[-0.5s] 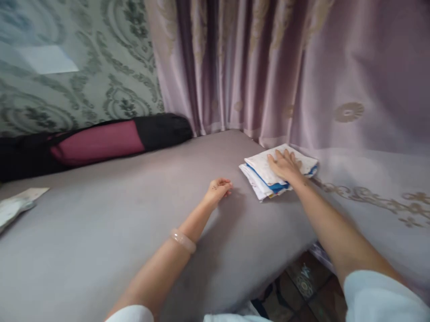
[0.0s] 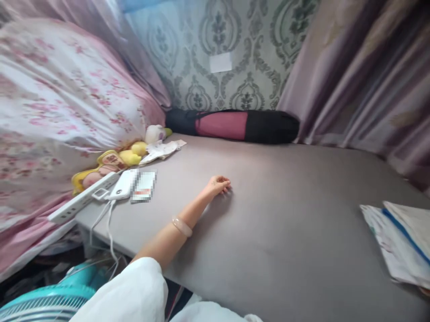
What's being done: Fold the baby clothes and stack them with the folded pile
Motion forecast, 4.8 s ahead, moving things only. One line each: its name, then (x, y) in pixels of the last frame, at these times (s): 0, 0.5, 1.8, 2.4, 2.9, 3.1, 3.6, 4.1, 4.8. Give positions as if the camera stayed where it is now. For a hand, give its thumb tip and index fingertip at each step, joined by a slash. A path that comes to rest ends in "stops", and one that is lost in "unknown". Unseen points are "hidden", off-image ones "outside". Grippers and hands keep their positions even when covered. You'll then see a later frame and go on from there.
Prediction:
white printed long-sleeved baby shirt: (162, 151) (162, 151) (170, 148) (190, 148) (218, 162) (232, 170) (260, 184) (249, 192) (257, 185)
left hand: (230, 182)/(230, 182) (209, 178)/(209, 178) (161, 149)/(161, 146) (188, 138)/(186, 133) (221, 152)/(223, 143) (232, 162)/(240, 150) (244, 166)/(246, 159) (250, 173)/(253, 173) (241, 195)/(242, 196)

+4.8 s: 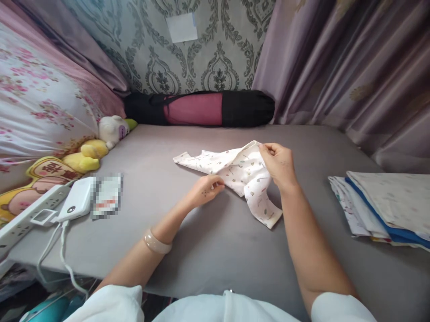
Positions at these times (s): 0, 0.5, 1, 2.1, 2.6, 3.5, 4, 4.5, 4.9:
white printed long-sleeved baby shirt: (239, 171) (251, 171) (265, 168) (212, 184) (224, 150) (230, 134) (232, 145) (233, 149) (233, 151)
left hand: (224, 187)/(224, 188) (231, 169)/(229, 165) (230, 160)/(235, 158) (168, 127)/(170, 127) (171, 96)/(168, 100) (182, 94)/(178, 96) (191, 98)/(187, 102) (198, 101)/(195, 108) (192, 102)/(194, 107)
right hand: (258, 145)/(257, 148) (270, 139)/(266, 145) (300, 130)/(295, 139) (283, 143)/(275, 139) (300, 100)/(295, 110) (292, 96)/(288, 100) (282, 108)/(281, 115) (282, 102)/(280, 111) (288, 99)/(281, 109)

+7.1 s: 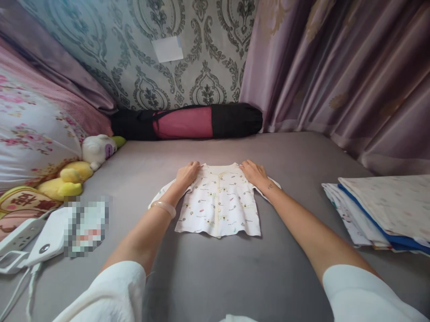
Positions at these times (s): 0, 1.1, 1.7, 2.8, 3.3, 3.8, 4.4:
left hand: (200, 168)/(199, 167) (156, 200)/(154, 200) unknown
right hand: (241, 167)/(243, 168) (279, 193)/(284, 196) (285, 177)/(286, 177) (259, 226)/(267, 235) (256, 224)/(252, 221) (233, 212)/(232, 219) (257, 197)/(254, 203)

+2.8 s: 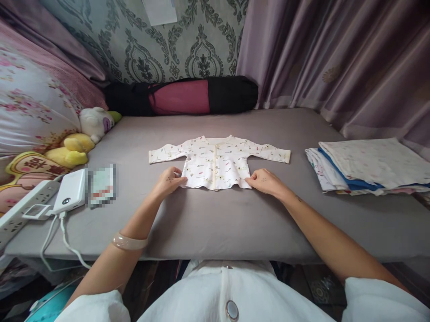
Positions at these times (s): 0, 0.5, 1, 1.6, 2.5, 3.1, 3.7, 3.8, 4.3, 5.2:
left hand: (187, 179)/(182, 175) (196, 182)/(198, 175) (209, 177)/(209, 181) (213, 175)/(212, 180) (234, 183)/(232, 166) (230, 174)/(223, 159) (232, 174)/(224, 162) (231, 175)/(230, 165) (235, 161)/(242, 158) (245, 154)/(245, 145)
right hand: (250, 182)/(256, 187) (247, 179)/(245, 177) (228, 171)/(228, 177) (250, 159)/(247, 164) (250, 168)/(255, 173) (218, 154)/(223, 149) (245, 135)/(244, 133) (264, 138)/(261, 138) (287, 153)/(287, 152) (287, 125)/(286, 125)

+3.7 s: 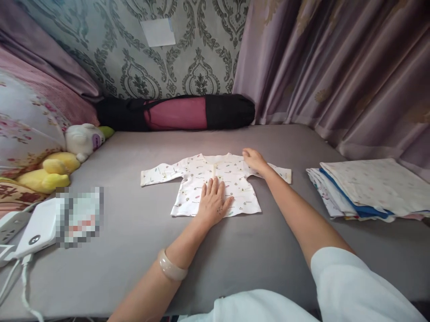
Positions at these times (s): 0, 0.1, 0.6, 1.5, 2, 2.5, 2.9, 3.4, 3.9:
white printed long-sleeved baby shirt: (214, 182) (214, 182) (214, 184) (218, 183) (222, 183) (223, 183) (222, 185) (216, 187) (214, 188)
left hand: (232, 198)/(223, 183) (231, 198)/(229, 186) (235, 182)/(241, 178) (245, 173)/(244, 163) (247, 175)/(245, 159) (247, 177)/(243, 160) (217, 161)/(215, 156) (203, 164)/(205, 159) (209, 169)/(211, 166)
right hand: (244, 153)/(242, 151) (263, 156)/(260, 155) (287, 171)/(286, 170) (287, 145)/(285, 145) (277, 141)/(278, 142) (257, 142)/(258, 142) (241, 147)/(242, 147) (224, 155)/(223, 155) (223, 162)/(218, 159)

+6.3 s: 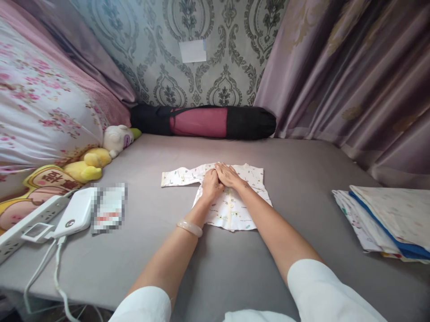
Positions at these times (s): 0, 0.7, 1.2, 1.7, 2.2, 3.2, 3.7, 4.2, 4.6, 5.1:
left hand: (219, 181)/(222, 176) (193, 171)/(196, 170) (168, 175)/(162, 173) (172, 176)/(167, 176) (167, 165)/(163, 165) (204, 149)/(201, 155) (221, 159)/(220, 164) (214, 172)/(219, 166) (224, 177)/(222, 169) (218, 175)/(214, 166)
right hand: (217, 167)/(215, 165) (214, 173)/(214, 165) (205, 175)/(206, 168) unknown

